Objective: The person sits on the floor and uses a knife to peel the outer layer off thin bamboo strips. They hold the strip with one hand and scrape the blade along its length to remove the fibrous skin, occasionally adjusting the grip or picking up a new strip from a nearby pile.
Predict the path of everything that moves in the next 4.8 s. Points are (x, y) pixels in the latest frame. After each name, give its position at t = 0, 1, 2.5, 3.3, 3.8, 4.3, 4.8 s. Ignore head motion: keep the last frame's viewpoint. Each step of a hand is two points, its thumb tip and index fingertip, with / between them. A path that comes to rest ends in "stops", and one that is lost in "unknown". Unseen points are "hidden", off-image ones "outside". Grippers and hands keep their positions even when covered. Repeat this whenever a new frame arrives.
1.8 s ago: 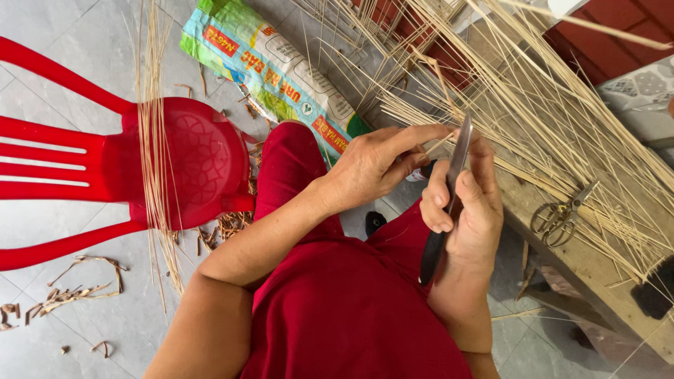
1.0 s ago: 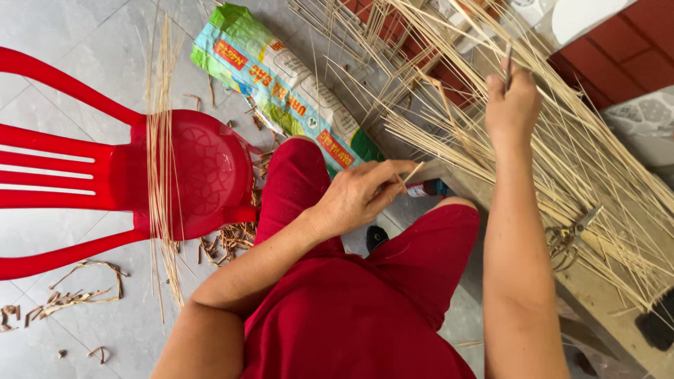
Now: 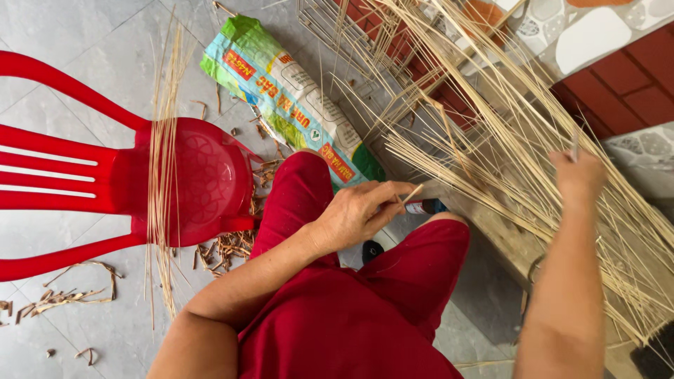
black-handled knife: (575, 153) (443, 268) (435, 268) (440, 266) (437, 260) (428, 257) (420, 256)
long thin bamboo strip: (409, 197) (428, 215) (432, 216) (440, 210) (446, 205) (439, 200) (444, 199)
left hand: (398, 209)/(411, 187) (416, 227)/(434, 197) (418, 224)/(437, 204) (422, 219)/(444, 199) (425, 212)/(437, 200) (420, 212)/(427, 206) (443, 210)/(438, 199)
right hand: (552, 153)/(561, 156) (460, 252)/(450, 201) (454, 248)/(451, 206) (460, 244)/(460, 204) (456, 234)/(449, 208) (444, 224)/(438, 200) (429, 225)/(426, 196)

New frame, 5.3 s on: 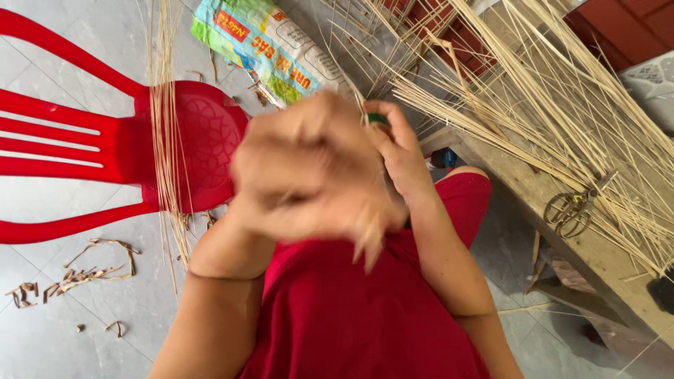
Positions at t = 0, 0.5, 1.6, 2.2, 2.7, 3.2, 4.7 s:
black-handled knife: (385, 174) (363, 116) (371, 69) (375, 99) (379, 123) (364, 107) (426, 114)
long thin bamboo strip: (362, 114) (338, 80) (363, 71) (349, 94) (334, 96) (339, 111) (393, 132)
left hand: (378, 232)/(380, 200) (314, 346)/(334, 325) (341, 92)/(353, 73) (334, 88)/(346, 104) (322, 95)/(343, 114) (327, 115)/(342, 136) (381, 128)/(390, 119)
right hand: (370, 131)/(368, 112) (338, 83)/(333, 50) (359, 72)/(367, 29) (352, 94)/(353, 60) (351, 102)/(339, 73) (352, 109)/(358, 77) (413, 96)/(422, 73)

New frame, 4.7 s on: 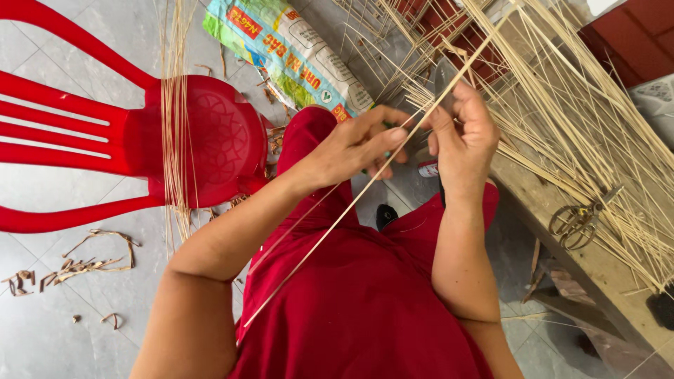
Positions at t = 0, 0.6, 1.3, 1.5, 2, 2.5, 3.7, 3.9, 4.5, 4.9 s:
black-handled knife: (443, 121) (457, 121) (487, 130) (487, 130) (463, 132) (490, 136) (487, 194) (546, 221) (667, 318) (624, 265)
long thin bamboo strip: (409, 137) (408, 144) (392, 169) (389, 171) (413, 153) (396, 164) (379, 174) (361, 164) (336, 134) (339, 137)
left hand: (398, 133)/(406, 124) (395, 143)/(400, 160) (354, 190)/(358, 206) (350, 193)/(354, 208) (402, 156)/(413, 165) (386, 168)/(391, 190) (390, 183)/(403, 172) (372, 168)/(387, 168) (338, 129)/(354, 132) (340, 133)/(353, 133)
right hand: (431, 103)/(442, 81) (446, 103)/(459, 78) (487, 100)/(495, 83) (485, 102)/(496, 82) (454, 111)/(462, 93) (494, 102)/(506, 83) (492, 157)/(484, 159) (574, 188)/(562, 187) outside outside

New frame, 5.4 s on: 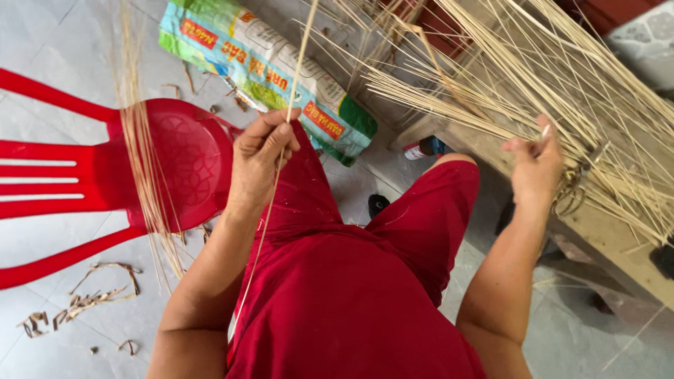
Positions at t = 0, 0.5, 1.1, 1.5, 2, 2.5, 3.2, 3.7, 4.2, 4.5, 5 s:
black-handled knife: (541, 142) (466, 151) (354, 165) (368, 152) (378, 156) (368, 198) (408, 182) (402, 184) (401, 185) (400, 185) (397, 181)
long thin bamboo strip: (285, 137) (254, 80) (326, 176) (350, 139) (363, 150) (385, 149) (392, 146) (388, 138) (390, 137) stops
left hand: (285, 127)/(294, 113) (224, 1)/(233, 9) (280, 24)/(264, 6) (349, 212)/(376, 195) (373, 237)/(394, 230) (389, 162)/(401, 130) (390, 166)/(400, 117) (387, 148)/(391, 121) (386, 148)/(392, 122) (386, 149)/(392, 125) (387, 150)/(393, 119)
right hand: (515, 139)/(539, 118) (358, 174)/(346, 165) (328, 157)/(327, 172) (349, 121)/(349, 137) (361, 123)/(359, 137) (371, 158)/(360, 169) (425, 169)/(419, 114) (417, 171)/(406, 123) (415, 171)/(402, 128) (415, 171)/(402, 129) (407, 168)/(403, 123)

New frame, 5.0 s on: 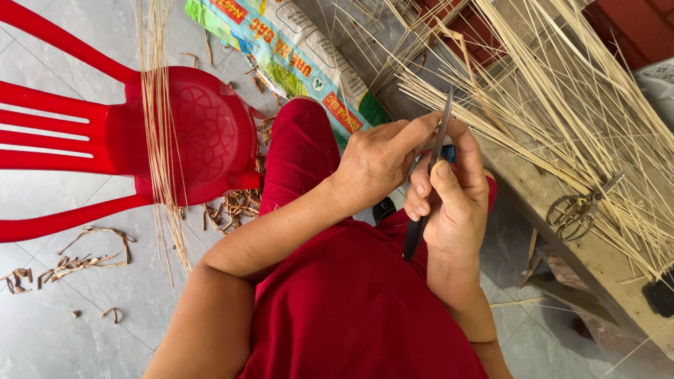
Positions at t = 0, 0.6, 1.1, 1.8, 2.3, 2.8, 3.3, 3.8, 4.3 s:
black-handled knife: (431, 176) (435, 169) (438, 174) (425, 174) (403, 156) (390, 146) (389, 151) (390, 159) (397, 157)
long thin bamboo strip: (434, 131) (435, 127) (429, 127) (419, 133) (410, 124) (391, 119) (387, 114) (390, 105) (392, 103)
left hand: (422, 145)/(439, 113) (420, 140)/(438, 110) (416, 133)/(430, 110) (422, 133)/(412, 126) (381, 136)/(378, 129) (358, 127)/(359, 133) (370, 113)/(386, 97) (384, 95)/(389, 70) (386, 101)/(386, 67)
right hand: (445, 164)/(446, 120) (457, 155)/(450, 120) (462, 157)/(457, 118) (439, 163)/(430, 124) (396, 141)/(404, 112) (385, 146)/(394, 117) (384, 155)/(392, 128) (382, 161)/(397, 127) (392, 159)/(404, 129)

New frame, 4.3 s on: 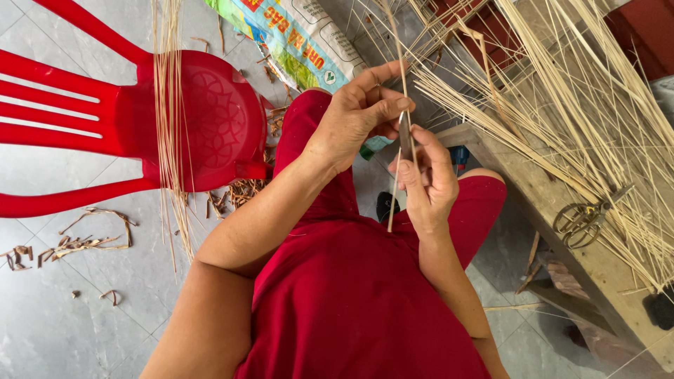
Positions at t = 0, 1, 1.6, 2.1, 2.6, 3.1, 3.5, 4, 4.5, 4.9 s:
black-handled knife: (408, 158) (447, 168) (453, 176) (458, 174) (457, 174) (456, 175) (457, 175) stops
long thin bamboo strip: (406, 103) (424, 125) (440, 123) (447, 126) (447, 128) (450, 131) (455, 129) (459, 128) (468, 124) (466, 123)
left hand: (400, 101)/(401, 66) (408, 132)/(414, 120) (435, 133)/(451, 108) (428, 139)/(466, 99) (431, 141)/(466, 104) (441, 142)/(467, 103) (443, 138)/(468, 109) stops
right hand: (402, 160)/(416, 131) (459, 157)/(465, 115) (472, 171)/(478, 121) (486, 160)/(493, 112) (482, 159)/(490, 114) (481, 161)/(489, 117) (482, 163)/(489, 118) (483, 168)/(495, 120) (483, 165)/(489, 116) (488, 163)/(493, 114)

